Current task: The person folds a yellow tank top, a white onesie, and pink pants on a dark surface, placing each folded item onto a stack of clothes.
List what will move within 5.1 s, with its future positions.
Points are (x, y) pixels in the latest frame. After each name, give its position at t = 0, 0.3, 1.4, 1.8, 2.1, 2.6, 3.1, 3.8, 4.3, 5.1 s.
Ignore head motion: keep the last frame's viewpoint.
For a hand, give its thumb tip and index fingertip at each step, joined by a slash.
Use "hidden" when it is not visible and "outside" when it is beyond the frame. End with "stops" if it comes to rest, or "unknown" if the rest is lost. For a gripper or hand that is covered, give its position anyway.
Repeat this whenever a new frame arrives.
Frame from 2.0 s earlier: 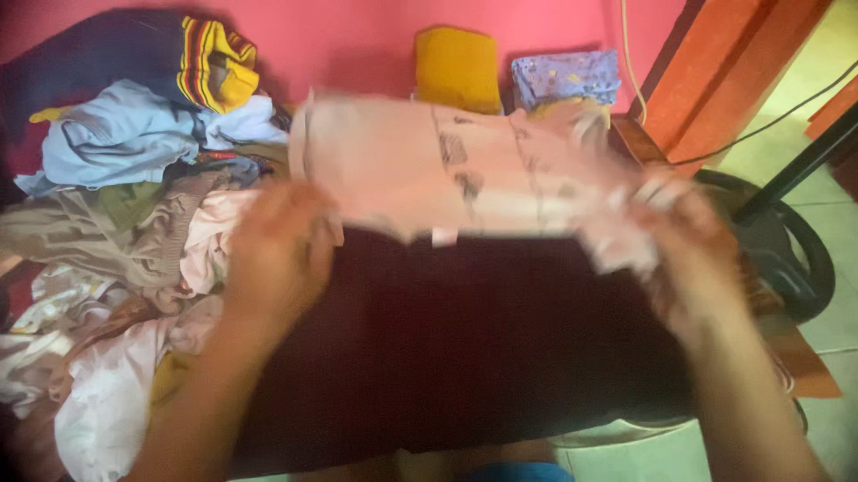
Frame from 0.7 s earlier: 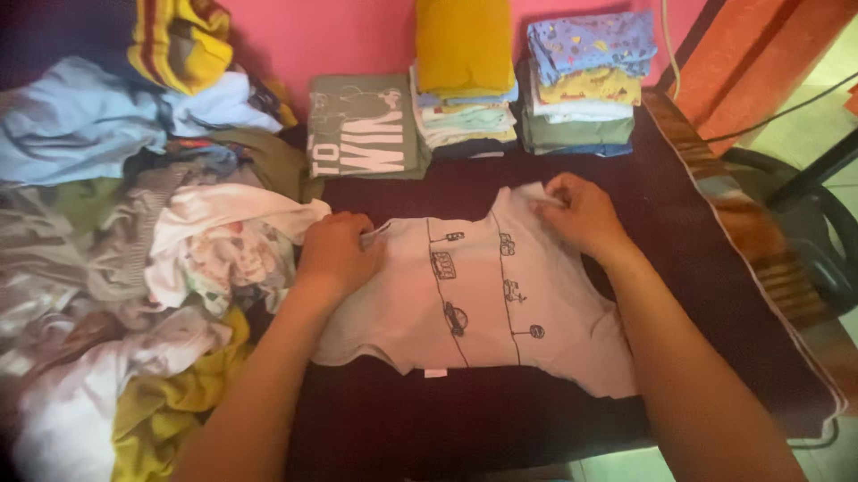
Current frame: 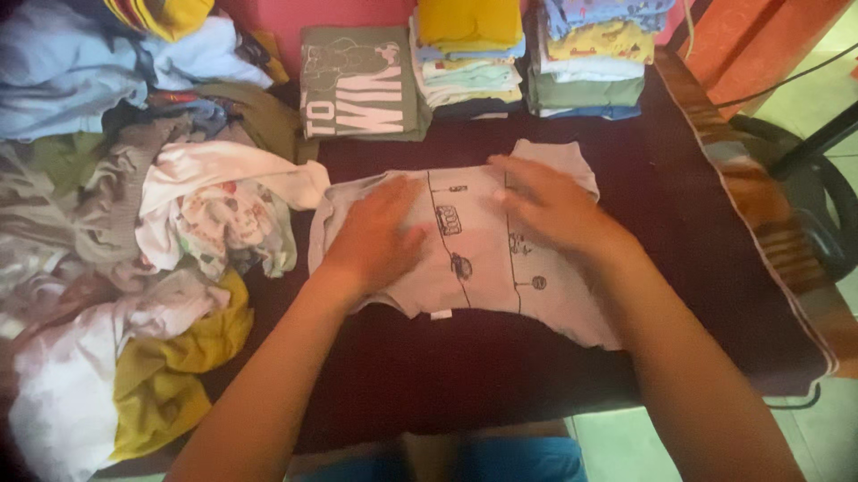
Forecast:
white onesie with black vehicle print: (472, 245) (472, 236) (479, 245) (478, 233) (475, 231) (468, 229) (466, 226) (466, 223) (466, 227) (457, 230)
left hand: (424, 230)/(419, 182) (432, 234)/(427, 193) (430, 338)/(432, 319) (426, 294)/(423, 286) (423, 287)/(422, 262) (418, 305)/(422, 293) (409, 271)/(409, 253) (405, 259)/(402, 238) (408, 266)/(404, 245) (548, 232)/(552, 196)
right hand: (503, 195)/(500, 157) (490, 225)/(485, 177) (602, 341)/(596, 312) (605, 289)/(599, 270) (589, 312)/(589, 254) (595, 285)/(606, 269) (584, 237)/(591, 217) (584, 234)/(606, 196) (595, 254)/(604, 211) (579, 249)/(584, 214)

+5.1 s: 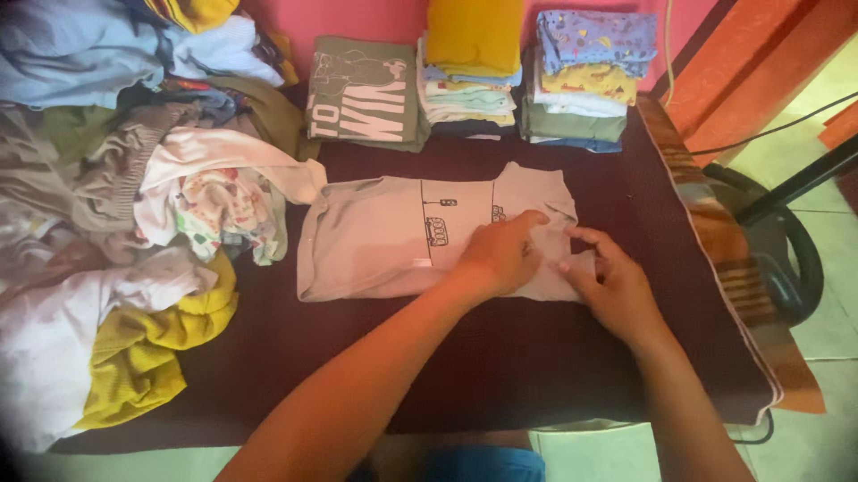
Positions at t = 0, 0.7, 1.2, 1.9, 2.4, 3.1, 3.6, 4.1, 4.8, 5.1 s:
white onesie with black vehicle print: (450, 241) (461, 239) (459, 240) (460, 238) (458, 236) (463, 238) (465, 240) (464, 256) stops
left hand: (536, 249)/(542, 215) (458, 318)/(467, 274) (435, 339)/(450, 289) (419, 269)/(417, 257) (412, 272)/(425, 252) (432, 245)/(432, 206) (399, 196)/(397, 166) (391, 245)/(397, 223) (386, 254)/(389, 239) (389, 259)/(389, 245)
right hand: (563, 266)/(570, 234) (525, 296)/(525, 251) (515, 301)/(509, 249) (517, 273)/(518, 263) (509, 262)/(511, 236) (533, 229)/(533, 191) (549, 181)/(567, 159) (570, 225)/(562, 167) (563, 229)/(544, 173) (559, 249)/(539, 211)

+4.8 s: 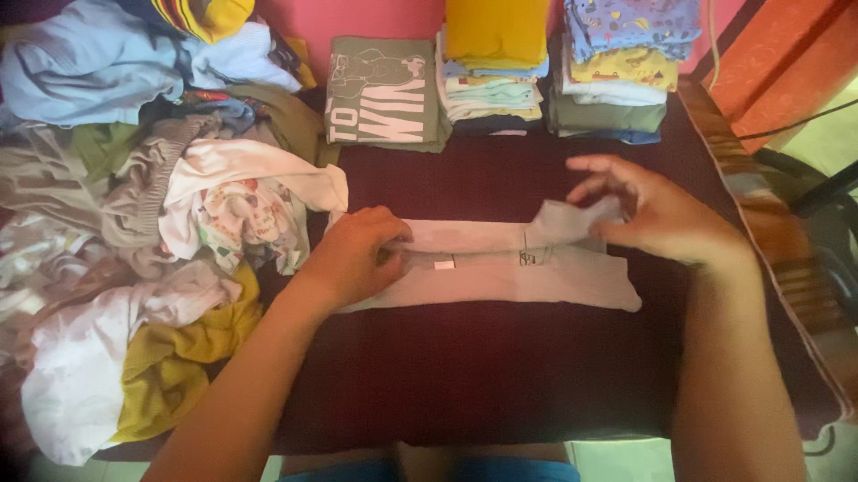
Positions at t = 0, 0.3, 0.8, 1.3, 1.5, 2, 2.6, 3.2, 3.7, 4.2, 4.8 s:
left hand: (402, 259)/(404, 243) (405, 264)/(404, 250) (407, 265)/(405, 248) (453, 287)/(443, 224) (451, 281)/(438, 222) (339, 238)/(348, 214) (380, 237)/(381, 185) (412, 244)/(409, 213) (554, 228)/(539, 204) (547, 237)/(550, 204) (510, 271)/(498, 216)
right hand: (592, 232)/(571, 171) (587, 253)/(564, 212) (568, 234)/(563, 206) (489, 241)/(497, 194) (491, 243)/(496, 195) (548, 228)/(554, 217) (542, 215)/(544, 187) (611, 218)/(606, 204) (604, 238)/(609, 219) (600, 242)/(602, 216) (524, 230)/(533, 178)

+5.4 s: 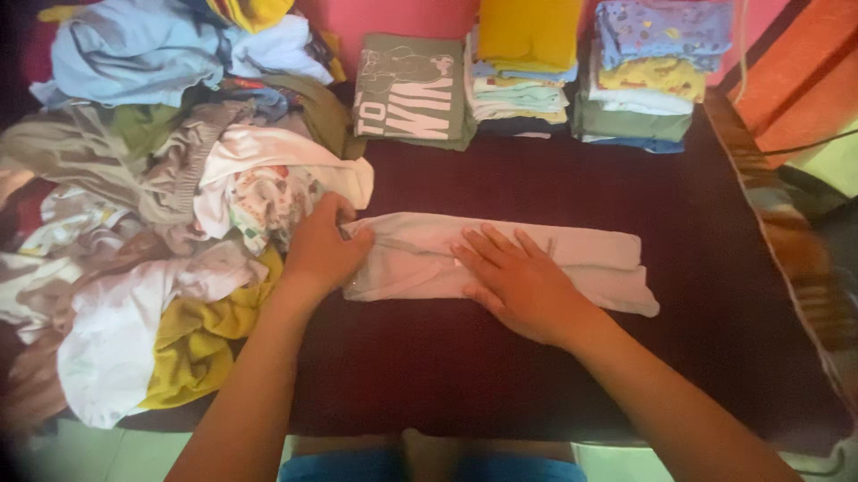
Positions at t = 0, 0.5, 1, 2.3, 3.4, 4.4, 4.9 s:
white onesie with black vehicle print: (493, 262) (498, 261) (498, 260) (525, 259) (462, 247) (464, 246) (473, 246)
left hand: (369, 234)/(349, 217) (371, 230)/(353, 187) (367, 252)/(356, 219) (487, 272)/(479, 217) (419, 230)/(395, 170) (429, 231)/(414, 203) (428, 204)/(417, 169)
right hand: (466, 293)/(455, 244) (473, 287)/(460, 245) (473, 288)/(463, 247) (579, 200)/(585, 183) (573, 208)/(583, 176) (536, 291)/(519, 228) (577, 216)/(582, 182)

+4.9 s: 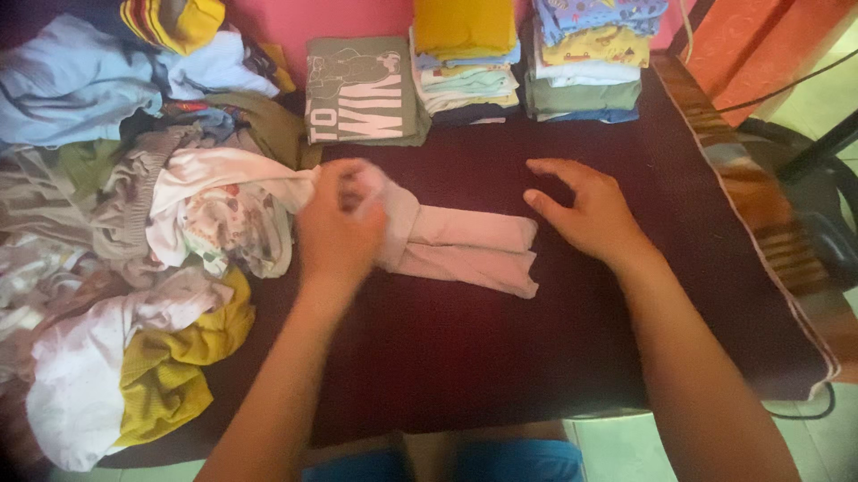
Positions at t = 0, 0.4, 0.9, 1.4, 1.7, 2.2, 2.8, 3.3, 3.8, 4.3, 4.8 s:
white onesie with black vehicle print: (432, 241) (463, 242) (480, 241) (479, 244) (489, 251) (485, 244) (477, 242) (462, 219) (466, 219) (456, 213) (456, 211)
left hand: (379, 205)/(364, 170) (463, 255)/(459, 207) (529, 274)/(518, 221) (562, 305)/(520, 216) (509, 251)/(499, 194) (450, 217)/(427, 182) (437, 225)/(409, 175) (433, 221)/(413, 167) (441, 220)/(421, 152) (490, 236)/(492, 207) (483, 260)/(477, 207)
right hand: (531, 199)/(533, 164) (545, 180)/(549, 153) (546, 181)/(548, 156) (523, 206)/(529, 197) (517, 223)/(534, 221) (522, 206)/(535, 189) (512, 224)/(527, 193) (512, 206)/(529, 174) (514, 217)/(529, 180) (523, 217)/(520, 187) (493, 222)/(505, 201)

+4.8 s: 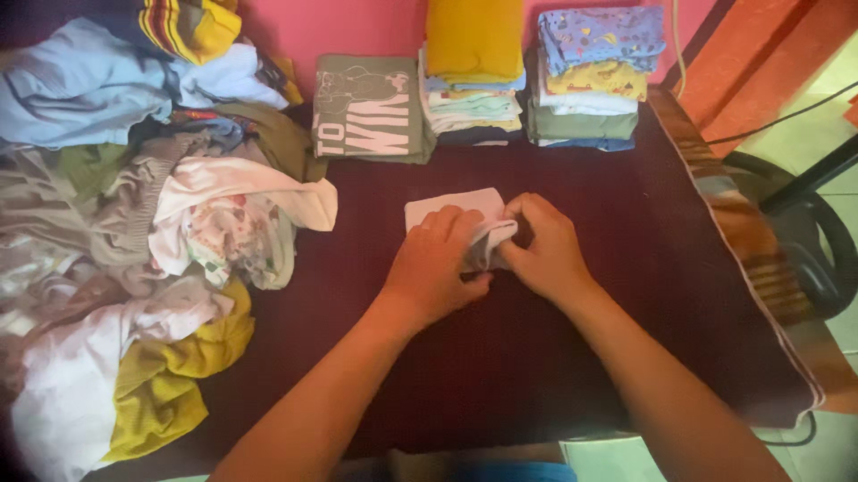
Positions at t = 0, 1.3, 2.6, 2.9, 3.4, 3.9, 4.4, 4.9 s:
white onesie with black vehicle print: (459, 226) (460, 222) (459, 235) (459, 235) (468, 236) (467, 238) (529, 224) (476, 251)
left hand: (484, 275)/(480, 223) (477, 253)/(469, 240) (471, 250)/(452, 196) (420, 212)/(396, 184) (430, 233)/(416, 198) (438, 236)/(423, 188) (506, 218)/(512, 123) (433, 243)/(424, 191)
right hand: (494, 238)/(506, 218) (499, 240)/(499, 208) (474, 248)/(475, 207) (503, 226)/(518, 199) (502, 228)/(522, 207) (494, 237)/(511, 236) (567, 203)/(517, 189) (514, 219)/(527, 188)

